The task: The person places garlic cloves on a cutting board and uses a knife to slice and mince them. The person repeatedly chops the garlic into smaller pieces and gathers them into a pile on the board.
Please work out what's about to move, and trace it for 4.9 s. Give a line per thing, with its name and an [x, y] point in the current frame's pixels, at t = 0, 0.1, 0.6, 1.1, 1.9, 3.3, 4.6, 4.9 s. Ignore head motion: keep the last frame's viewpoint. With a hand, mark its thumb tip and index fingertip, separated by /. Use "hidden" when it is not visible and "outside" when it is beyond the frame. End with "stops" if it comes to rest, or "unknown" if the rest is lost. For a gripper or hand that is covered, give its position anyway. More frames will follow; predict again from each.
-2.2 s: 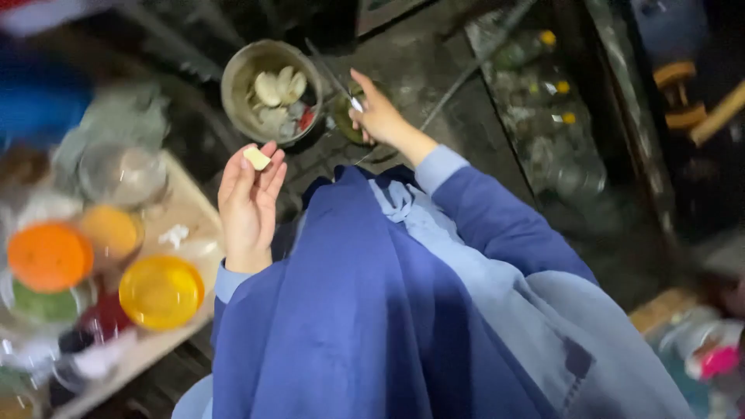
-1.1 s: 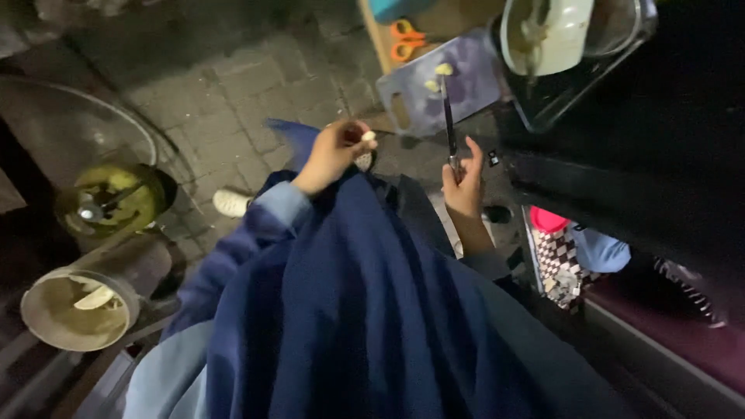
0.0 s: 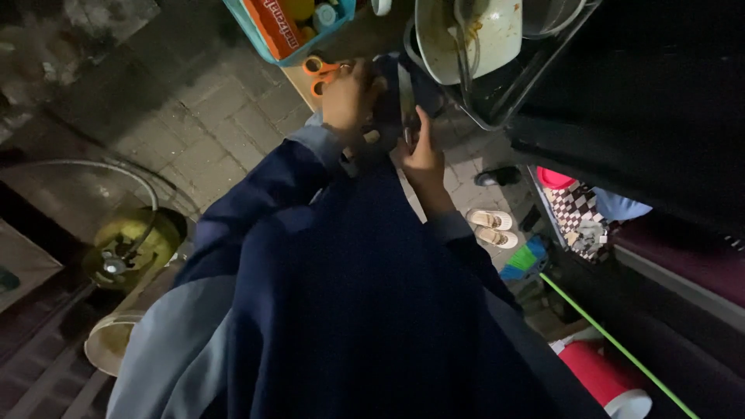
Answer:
kitchen knife: [406, 105] [403, 106] [416, 96] [427, 99] [367, 108] [358, 140] [371, 130] [372, 124]
peeled garlic clove: [371, 136] [371, 136] [371, 136] [388, 88] hidden hidden [453, 82] [453, 82]
peeled garlic clove: hidden hidden [383, 110] [389, 144] stops
left hand: [381, 81]/[366, 66] [368, 89]/[359, 83] [368, 126]/[361, 97] [370, 91]/[362, 66] [385, 135]/[389, 139] [354, 168]/[347, 167] [364, 167]/[355, 169] [372, 161]/[360, 170]
right hand: [400, 143]/[419, 107] [396, 141]/[416, 103] [418, 138]/[426, 96] [437, 130]/[440, 94] [395, 163]/[384, 122] [316, 115]/[331, 110] [466, 95]/[472, 103] [459, 106]/[452, 91]

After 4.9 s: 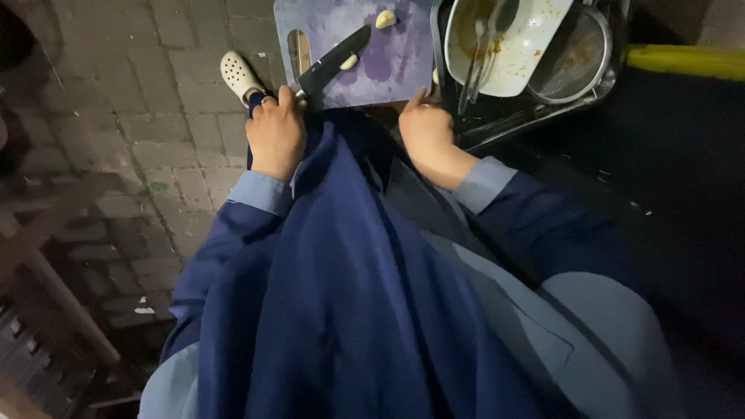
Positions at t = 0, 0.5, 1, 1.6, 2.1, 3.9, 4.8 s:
kitchen knife: [328, 64] [328, 57] [322, 51] [325, 54] [317, 50] [334, 78] [314, 92]
peeled garlic clove: [435, 77] hidden hidden hidden [366, 43] [350, 5] [350, 5]
left hand: [306, 104]/[286, 105] [307, 99]/[291, 101] [302, 95]/[291, 101] [304, 96]/[292, 101] [296, 94]/[283, 101] [313, 118]/[299, 117] [304, 123]/[289, 122]
right hand: [422, 111]/[424, 91] [430, 81]/[438, 55] [442, 73]/[438, 62] [442, 83]/[440, 57] [361, 49]/[376, 42] outside outside

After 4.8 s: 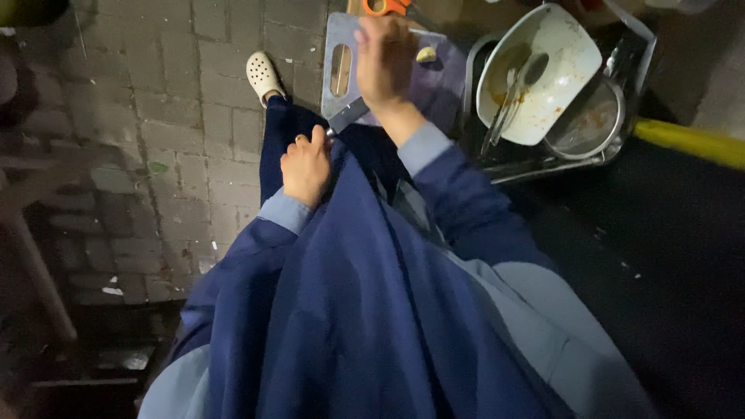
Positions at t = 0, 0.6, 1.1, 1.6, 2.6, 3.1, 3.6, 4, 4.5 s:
kitchen knife: [347, 116] [361, 112] [352, 94] [349, 89] [348, 95] [350, 100] [378, 102] [371, 109] [369, 117]
plump peeled garlic clove: [426, 55] [426, 55] [428, 74] [408, 64] [389, 102] [395, 91] [397, 92] stops
left hand: [332, 144]/[317, 140] [333, 145]/[319, 139] [329, 137]/[319, 142] [327, 136]/[318, 140] [321, 136]/[308, 140] [323, 139]/[309, 142] [348, 134]/[333, 132] [344, 136]/[328, 132] [344, 140]/[329, 136]
right hand: [366, 38]/[365, 26] [449, 12]/[449, 5] [434, 78]/[434, 77] [411, 76]/[415, 71] [386, 106]/[388, 93] [404, 97]/[403, 89] [424, 94]/[422, 84] [423, 37]/[423, 19] [419, 28]/[412, 35]

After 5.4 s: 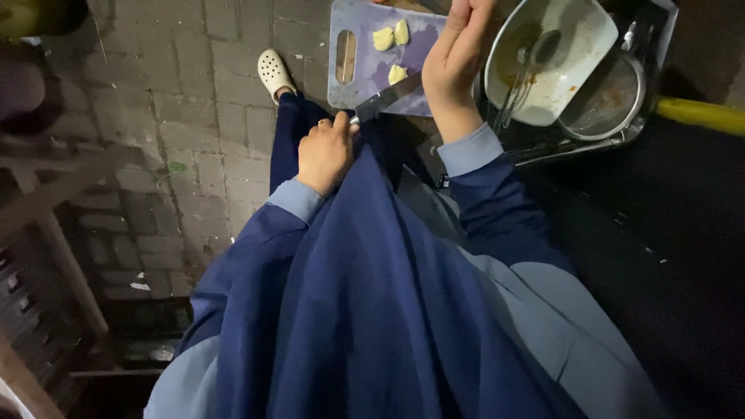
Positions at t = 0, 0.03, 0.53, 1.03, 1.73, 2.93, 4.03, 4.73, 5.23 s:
kitchen knife: [384, 100] [384, 98] [366, 97] [380, 93] [446, 53] [401, 94] [419, 78] [431, 71] [429, 67]
purple plastic cutting board: [398, 59] [398, 59] [398, 59] [398, 59] [398, 59] [405, 65] [408, 61] [414, 63] [419, 59]
left hand: [355, 127]/[341, 125] [354, 125]/[340, 125] [346, 121]/[331, 118] [349, 124]/[337, 125] [423, 123]/[422, 117] [341, 85]/[337, 80] [349, 95]/[342, 88] [352, 92]/[349, 81] [361, 94]/[355, 85]
right hand: [464, 13]/outside [465, 13]/outside [403, 5]/[397, 5] [485, 3]/outside [415, 100]/[412, 104] [403, 127]/[406, 124] [410, 113]/[410, 122] [421, 104]/[421, 117] [420, 95]/[421, 106]

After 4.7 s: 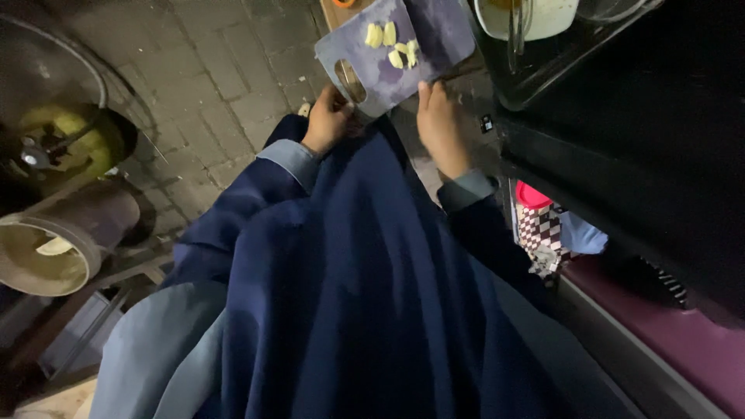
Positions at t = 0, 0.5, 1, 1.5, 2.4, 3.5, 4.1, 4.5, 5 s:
kitchen knife: [416, 49] [413, 44] [421, 39] [410, 44] [417, 43] [416, 48] [404, 49] [410, 46] [389, 53]
left hand: [353, 104]/[346, 95] [361, 103]/[352, 98] [353, 99]/[351, 85] [353, 97]/[349, 75] [357, 92]/[350, 88] [353, 101]/[349, 81] [355, 103]/[350, 93] [355, 103]/[351, 84] [354, 102]/[349, 95]
right hand: [420, 85]/[426, 95] [415, 76]/[422, 83] [429, 71]/[429, 85] [414, 77]/[416, 82] [423, 80]/[428, 83] [418, 79]/[427, 83] [408, 83]/[421, 81] [416, 78]/[429, 70] [396, 91]/[410, 85]

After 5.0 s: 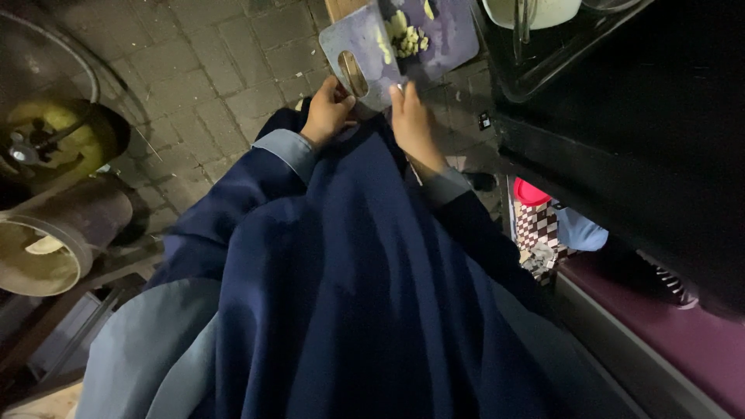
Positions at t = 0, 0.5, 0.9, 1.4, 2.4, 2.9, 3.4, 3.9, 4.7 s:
kitchen knife: [388, 49] [399, 44] [402, 49] [402, 48] [399, 36] [400, 37] [396, 30] [388, 38] [394, 33]
purple plastic cutting board: [399, 44] [397, 40] [398, 41] [394, 45] [391, 37] [394, 38] [394, 30] [395, 30] [396, 24]
right hand: [395, 88]/[408, 82] [400, 83]/[409, 89] [408, 87]/[423, 88] [412, 87]/[428, 81] [411, 79]/[428, 74] [412, 75]/[430, 69] [400, 82]/[418, 68] [394, 80]/[408, 74] [404, 76]/[418, 67]

